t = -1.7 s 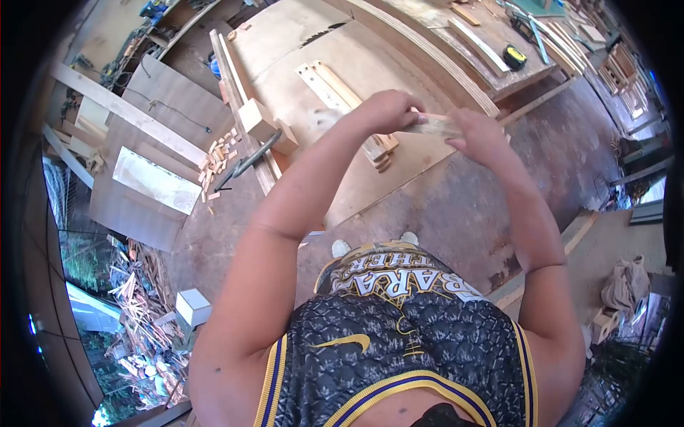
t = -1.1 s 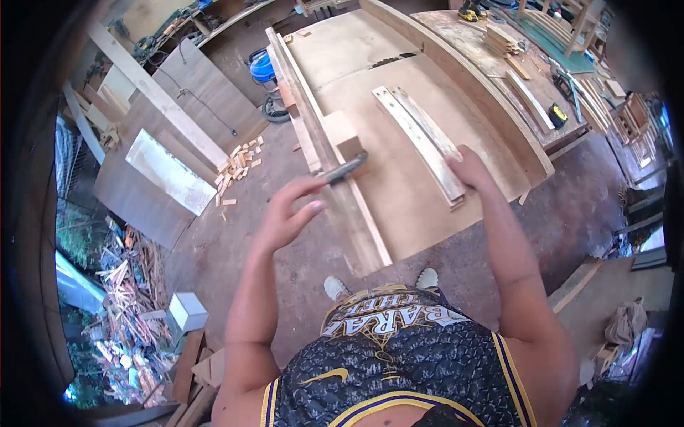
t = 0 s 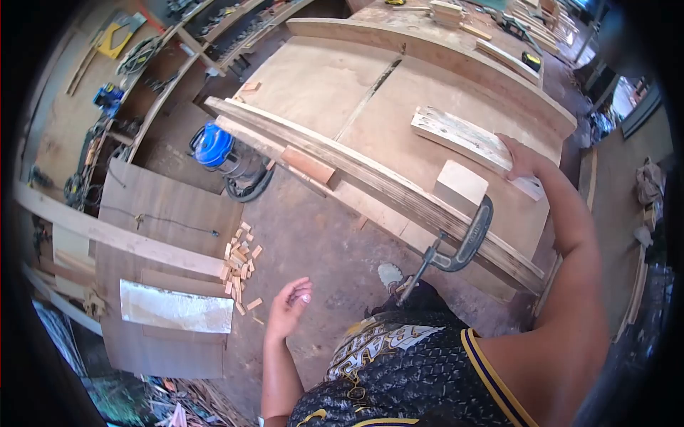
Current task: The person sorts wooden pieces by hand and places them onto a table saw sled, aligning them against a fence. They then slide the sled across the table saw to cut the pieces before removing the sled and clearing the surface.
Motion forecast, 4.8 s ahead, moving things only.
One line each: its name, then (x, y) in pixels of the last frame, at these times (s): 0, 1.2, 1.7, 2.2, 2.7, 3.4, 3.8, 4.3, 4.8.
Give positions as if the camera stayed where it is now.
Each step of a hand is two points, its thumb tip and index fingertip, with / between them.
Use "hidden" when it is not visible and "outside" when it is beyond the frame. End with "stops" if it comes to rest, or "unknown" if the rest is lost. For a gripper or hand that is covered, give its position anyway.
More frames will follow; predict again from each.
pale weathered wooden slat: (470, 137) (508, 137) (502, 133) (502, 140) (411, 110) (348, 145) (368, 153) (361, 144) (362, 142)
left hand: (308, 295)/(305, 279) (468, 105)/(463, 108) (340, 124)/(351, 111) (305, 129)/(315, 116) (313, 94)/(320, 90) (301, 121)/(307, 122) (307, 124)/(317, 125) (305, 123)/(314, 123) (351, 172)/(367, 150)
right hand: (510, 178)/(498, 133) (535, 176)/(536, 137) (537, 166)/(538, 148) (528, 165)/(532, 148) (453, 124)/(451, 109) (356, 140)/(376, 168) (368, 148)/(398, 168) (363, 178)/(401, 158) (366, 179)/(396, 162)

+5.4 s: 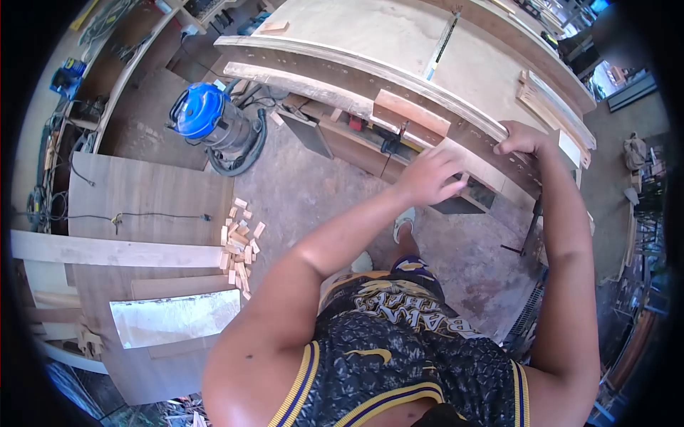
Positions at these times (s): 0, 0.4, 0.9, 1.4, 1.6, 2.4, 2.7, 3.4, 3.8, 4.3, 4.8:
plywood table saw sled: (444, 69) (439, 61) (448, 61) (448, 61) (451, 61) (461, 62) (468, 57) (473, 38) (467, 49) (462, 62) (472, 66)
left hand: (461, 186)/(465, 166) (360, 120)/(359, 113) (361, 121)/(356, 112) (362, 122)/(355, 111) (366, 134)/(366, 131) (518, 112)/(512, 110) (523, 102)/(518, 100) (527, 68)/(515, 69) (522, 90)/(509, 91) (495, 96)/(490, 103) (513, 115)/(502, 116)
right hand: (499, 153)/(490, 135) (498, 152)/(490, 133) (499, 152)/(491, 131) (500, 152)/(493, 132) (501, 153)/(496, 135) (499, 144)/(493, 132) (506, 132)/(501, 122) (512, 94)/(504, 88) (508, 122)/(496, 107) (478, 110)/(477, 114) (492, 105)/(497, 119)

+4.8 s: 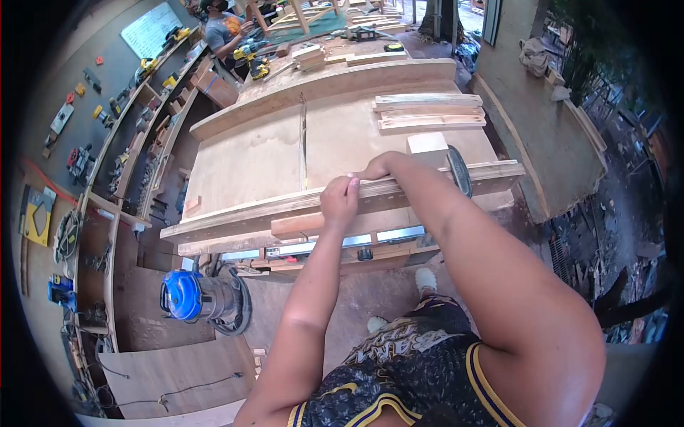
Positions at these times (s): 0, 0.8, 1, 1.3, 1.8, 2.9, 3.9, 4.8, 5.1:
plywood table saw sled: (326, 149) (348, 136) (349, 125) (348, 126) (330, 146) (315, 149) (326, 141) (313, 152) (317, 148)
pale weathered wooden slat: (358, 176) (409, 79) (417, 84) (423, 84) hidden (429, 86) stops
gray-streaked wooden slat: (427, 100) (427, 100) (427, 100) (427, 100) (343, 98) (323, 186) (316, 184) hidden hidden
left hand: (356, 179)/(352, 186) (367, 167)/(360, 177) (368, 168)/(360, 180) (369, 166)/(360, 178) (373, 172)/(363, 180) (373, 184)/(363, 186) (359, 166)/(355, 172) (359, 172)/(349, 177) (360, 169)/(349, 175)
right hand: (348, 178)/(371, 175) (423, 89)/(413, 71) (434, 88)/(429, 75) (440, 88)/(439, 78) (389, 105)/(378, 88) (333, 174)/(361, 185) (361, 202)/(370, 191) (375, 199)/(369, 186) (375, 197)/(372, 184)

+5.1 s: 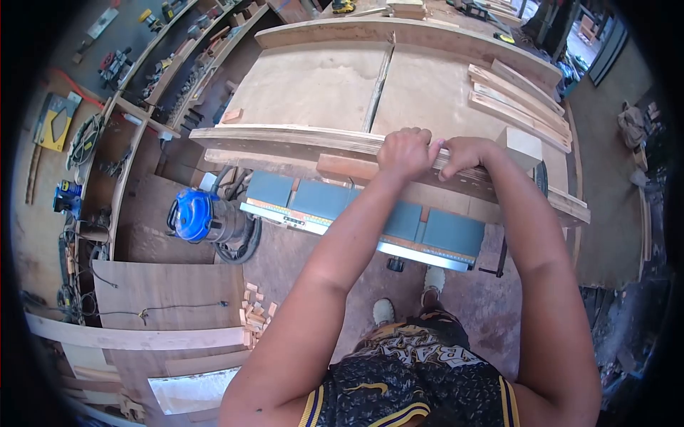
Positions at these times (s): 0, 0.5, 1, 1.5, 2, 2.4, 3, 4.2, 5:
plywood table saw sled: (395, 98) (410, 98) (403, 102) (390, 98) (414, 102) (447, 95) (431, 99) (407, 90) (391, 93)
gray-streaked wooden slat: hidden hidden hidden hidden (443, 80) (512, 72) (516, 80) stops
tan slat with pocket holes: (522, 95) (522, 95) (522, 95) (522, 95) (522, 95) (522, 95) (477, 78) (402, 148) (411, 137)
left hand: (440, 141)/(424, 143) (437, 136)/(429, 135) (434, 138)/(428, 136) (395, 124)/(396, 121) (425, 132)/(417, 138) (435, 140)/(425, 147) (427, 137)/(419, 140) (408, 132)/(406, 130) (417, 140)/(411, 137)
right hand: (446, 180)/(443, 162) (444, 178)/(446, 162) (444, 181)/(447, 165) (402, 150)/(413, 151) (456, 83)/(460, 74) (527, 76)/(528, 75) (513, 91)/(506, 79) (437, 141)/(437, 147) (453, 166)/(452, 159)

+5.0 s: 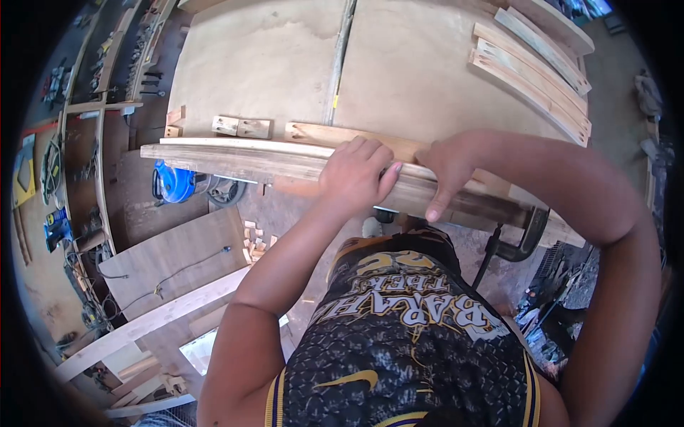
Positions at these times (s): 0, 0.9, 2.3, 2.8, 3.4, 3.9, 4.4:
plywood table saw sled: (363, 85) (361, 91) (347, 86) (373, 79) (388, 76) (340, 131) (366, 165)
tan slat with pocket holes: (390, 145) (359, 140) (312, 133) hidden hidden hidden (382, 166)
left hand: (394, 165)/(386, 160) (391, 164)/(385, 160) (407, 164)/(390, 158) (419, 145)/(403, 141) (421, 132)/(413, 126) (317, 230)/(337, 203) (331, 219)/(351, 201)
right hand: (430, 225)/(440, 173) (395, 192)/(405, 151) (424, 196)/(422, 156) (432, 188)/(433, 151) (431, 173)/(429, 137) (348, 198)/(371, 175) (400, 156)/(417, 140)

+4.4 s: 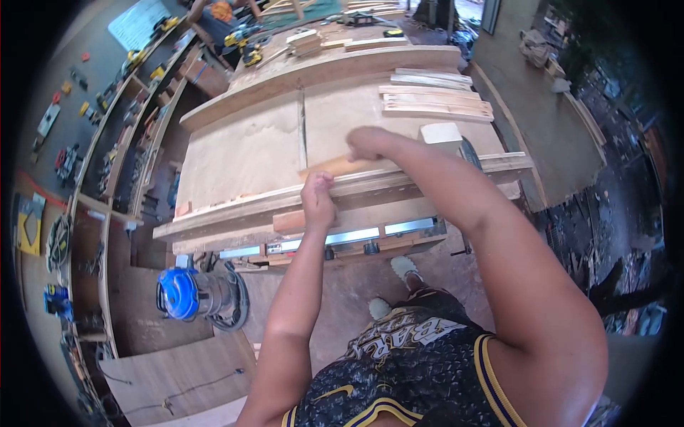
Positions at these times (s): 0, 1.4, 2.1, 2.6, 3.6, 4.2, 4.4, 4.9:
plywood table saw sled: (326, 139) (334, 122) (314, 143) (309, 141) (338, 125) (315, 137) (310, 136) (315, 139)
tan slat with pocket holes: (342, 165) hidden (430, 72) stops
plain tan wooden slat: (430, 92) (399, 76) (327, 120) (307, 184) (349, 174) (339, 177) (340, 179) (314, 183)
left hand: (316, 176)/(328, 178) (360, 165)/(350, 171) (362, 171)/(351, 175) (361, 170)/(350, 174) (342, 161)/(333, 165) (351, 172)/(343, 167) (350, 172)/(342, 169) (352, 165)/(344, 171)
right hand: (352, 161)/(359, 151) (412, 70)/(410, 63) (334, 111)/(335, 112) (346, 171)/(353, 169) (349, 192)/(360, 173) (372, 187)/(363, 164) (371, 189)/(364, 162) (377, 194)/(375, 171)

